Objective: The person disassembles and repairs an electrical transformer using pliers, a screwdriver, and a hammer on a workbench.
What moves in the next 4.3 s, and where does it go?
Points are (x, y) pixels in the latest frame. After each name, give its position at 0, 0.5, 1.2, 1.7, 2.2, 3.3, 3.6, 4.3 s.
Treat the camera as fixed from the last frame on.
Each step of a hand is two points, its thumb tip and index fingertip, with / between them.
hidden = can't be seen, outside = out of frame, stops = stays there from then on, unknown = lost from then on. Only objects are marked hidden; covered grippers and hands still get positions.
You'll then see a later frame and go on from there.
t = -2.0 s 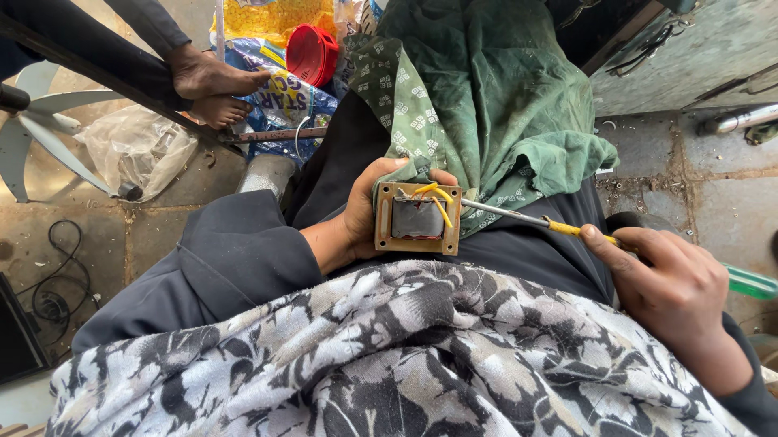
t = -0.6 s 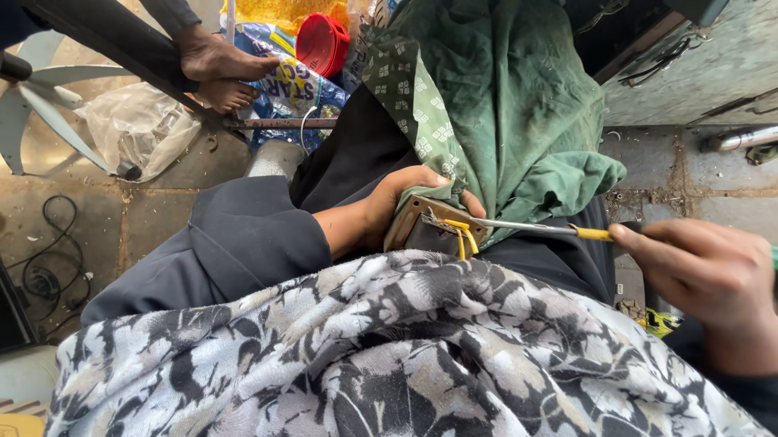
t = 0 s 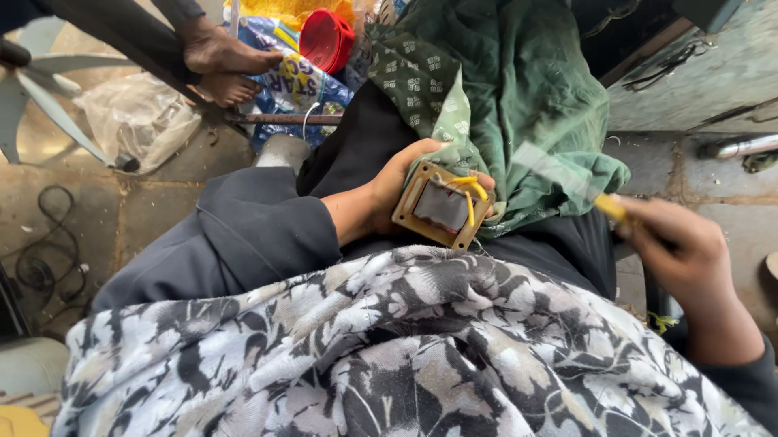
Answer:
transformer with yellow wires: (442, 206) (466, 205) (487, 99) outside outside outside outside outside
long screwdriver with green handle and yellow sleeve: (616, 212) (512, 155) (533, 57) outside outside (598, 40) (594, 41) (600, 14)
green patterned cloth: (492, 115) (494, 94) (493, 72) (480, 101) (475, 120) stops
left hand: (442, 144)/(490, 187) (455, 121)/(496, 178) (411, 23)/(501, 96) (425, 63)/(425, 68) outside outside outside (433, 1)/outside
right hand: (624, 230)/(619, 207) (515, 236)/(477, 159) (507, 145)/(501, 35) outside outside (617, 86)/(602, 16) (621, 92)/(601, 18) (646, 63)/(606, 6)

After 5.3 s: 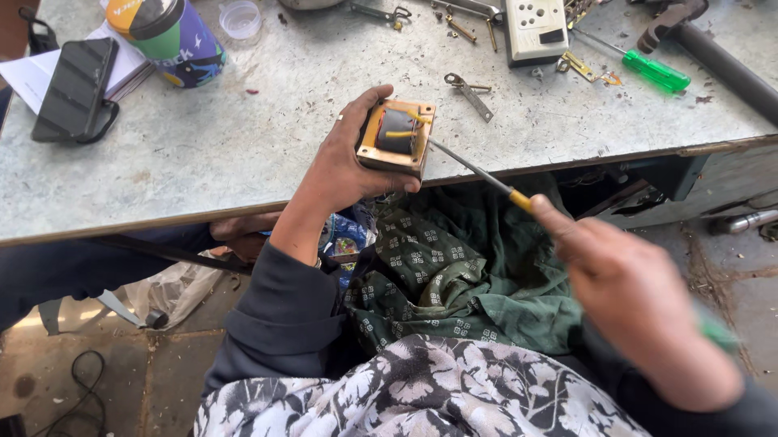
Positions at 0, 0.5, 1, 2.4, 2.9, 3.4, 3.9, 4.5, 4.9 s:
long screwdriver with green handle and yellow sleeve: (541, 212) (543, 202) (573, 215) (548, 217) (537, 211) (529, 210) (537, 209) (527, 191) (547, 203)
left hand: (416, 191)/(384, 90) (408, 201)/(363, 71) (395, 187)/(340, 77) (399, 152)/(382, 83) (429, 181)/(354, 69) (437, 160)/(324, 82) (437, 169)/(334, 81) (433, 167)/(369, 98) (421, 170)/(375, 84)
right hand: (556, 244)/(527, 191) (583, 237)/(535, 182) (606, 248)/(574, 198) (602, 246)/(575, 207) (612, 252)/(569, 201) (601, 259)/(558, 202) (604, 248)/(567, 197) (590, 235)/(548, 177) (574, 219)/(543, 174)

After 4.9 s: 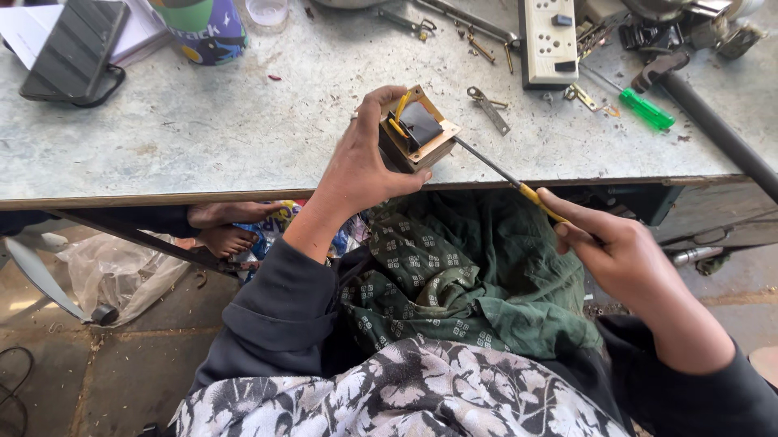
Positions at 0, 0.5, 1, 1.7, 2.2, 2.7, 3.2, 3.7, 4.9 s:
transformer with yellow wires: (417, 129) (398, 128) (394, 119) (392, 120) (391, 117) (385, 117) (412, 131) (423, 141) (430, 138)
long screwdriver with green handle and yellow sleeve: (554, 212) (553, 207) (530, 205) (527, 202) (530, 213) (575, 200) (529, 106) stops
claw hammer: (717, 129) (717, 129) (717, 129) (717, 129) (717, 129) (717, 129) (717, 129) (701, 116) (527, 92)
left hand: (430, 175)/(398, 90) (400, 173)/(362, 81) (409, 175)/(354, 75) (418, 165)/(366, 98) (419, 153)/(365, 96) (399, 160)/(347, 103) (402, 175)/(402, 106) (427, 188)/(406, 101) (413, 170)/(416, 111)
right hand: (565, 233)/(541, 190) (584, 249)/(548, 192) (547, 249)/(521, 193) (552, 246)/(519, 190) (556, 257)/(521, 203) (579, 226)/(559, 181) (533, 120)/(516, 95) (706, 144)/(723, 116) (566, 155)/(560, 104)

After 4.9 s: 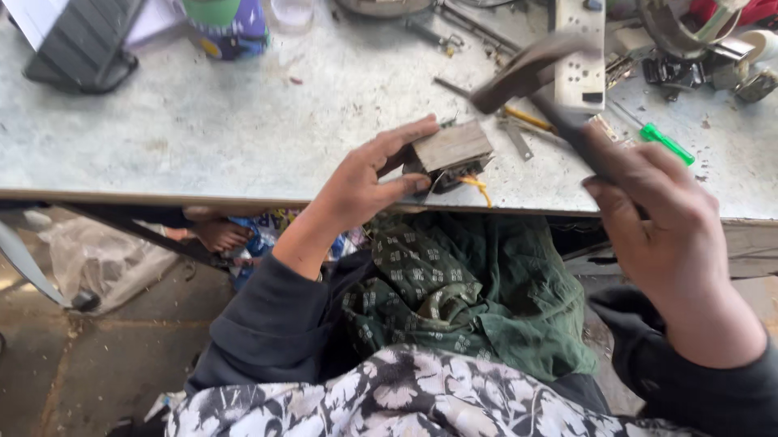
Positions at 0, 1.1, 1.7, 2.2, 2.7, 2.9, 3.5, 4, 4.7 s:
transformer with yellow wires: (449, 155) (444, 155) (449, 156) (452, 115) (433, 143) (436, 149) (424, 151) (424, 158) (455, 398)
claw hammer: (577, 136) (563, 157) (598, 185) (589, 198) (547, 194) (624, 197) (564, 198) (722, 152) hidden
left hand: (429, 187)/(437, 128) (434, 203)/(447, 118) (431, 199)/(451, 98) (477, 161)/(431, 72) (457, 196)/(409, 100) (456, 201)/(409, 107) (447, 195)/(401, 108) (447, 195)/(405, 115) (461, 392)/(479, 357)
right hand: (588, 188)/(589, 137) (594, 202)/(583, 153) (597, 234)/(618, 184) (560, 229)/(568, 185) (585, 242)/(577, 215) (602, 238)/(610, 190) (576, 249)/(571, 203) (719, 188)/(723, 160) (492, 401)/(483, 383)

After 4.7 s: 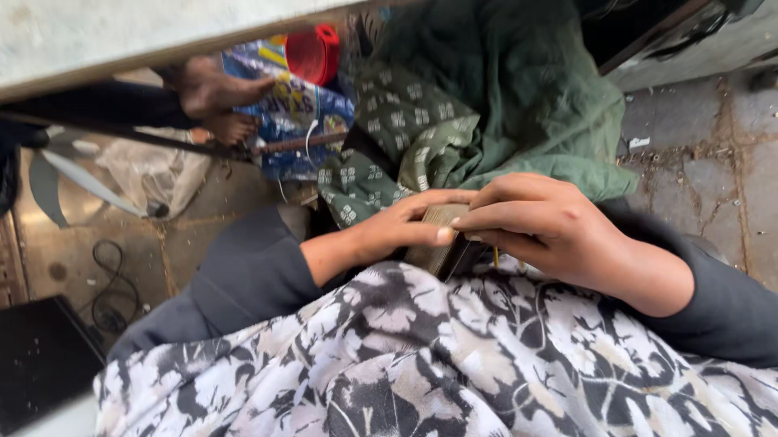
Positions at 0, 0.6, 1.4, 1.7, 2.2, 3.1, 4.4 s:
transformer with yellow wires: (442, 239) (450, 227) (405, 111) (403, 77) outside outside outside
left hand: (449, 233)/(482, 197) (455, 214)/(476, 201) (335, 73)/(427, 78) (320, 40)/(423, 44) (369, 38)/outside outside outside
right hand: (477, 236)/(461, 218) (482, 215)/(475, 202) (456, 172)/(453, 113) (451, 109)/(420, 50) outside outside outside

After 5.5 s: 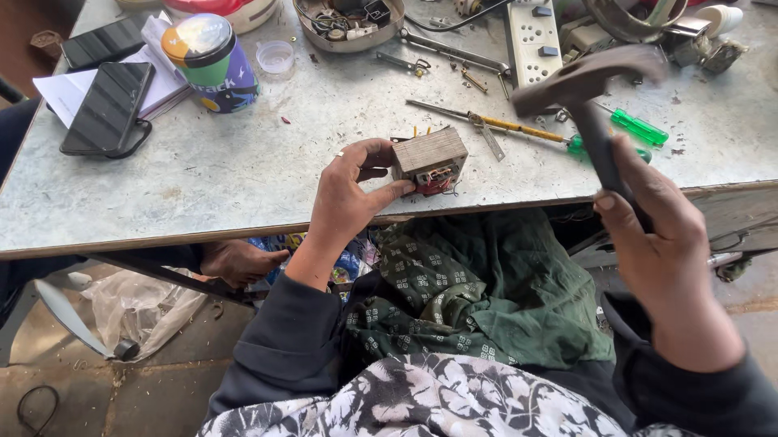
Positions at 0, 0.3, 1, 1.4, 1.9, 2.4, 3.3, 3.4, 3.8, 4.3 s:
transformer with yellow wires: (429, 160) (426, 160) (423, 165) (421, 162) (416, 152) (411, 155) (565, 255) (578, 263) (584, 265) (521, 268)
claw hammer: (602, 152) (559, 167) (705, 151) (728, 134) (730, 148) stops
green patterned cloth: (474, 291) (474, 291) (474, 291) (474, 291) (474, 291) (474, 291) (474, 291) (474, 291) (474, 291) (452, 312)
left hand: (410, 188)/(389, 148) (408, 187)/(387, 147) (414, 197)/(388, 148) (420, 195)/(384, 146) (383, 160)/(368, 134) (448, 182)/(389, 125) (585, 340)/(567, 223) (602, 353)/(582, 222) (453, 279)/(447, 241) (410, 253)/(410, 246)
right hand: (585, 195)/(596, 142) (564, 211)/(567, 158) (686, 185)/(705, 146) (716, 145)/(711, 121) (478, 183)/(478, 140) (482, 188)/(458, 158) (566, 321)/(573, 215) (582, 329)/(591, 222) (609, 340)/(602, 235) (534, 330)/(551, 237)

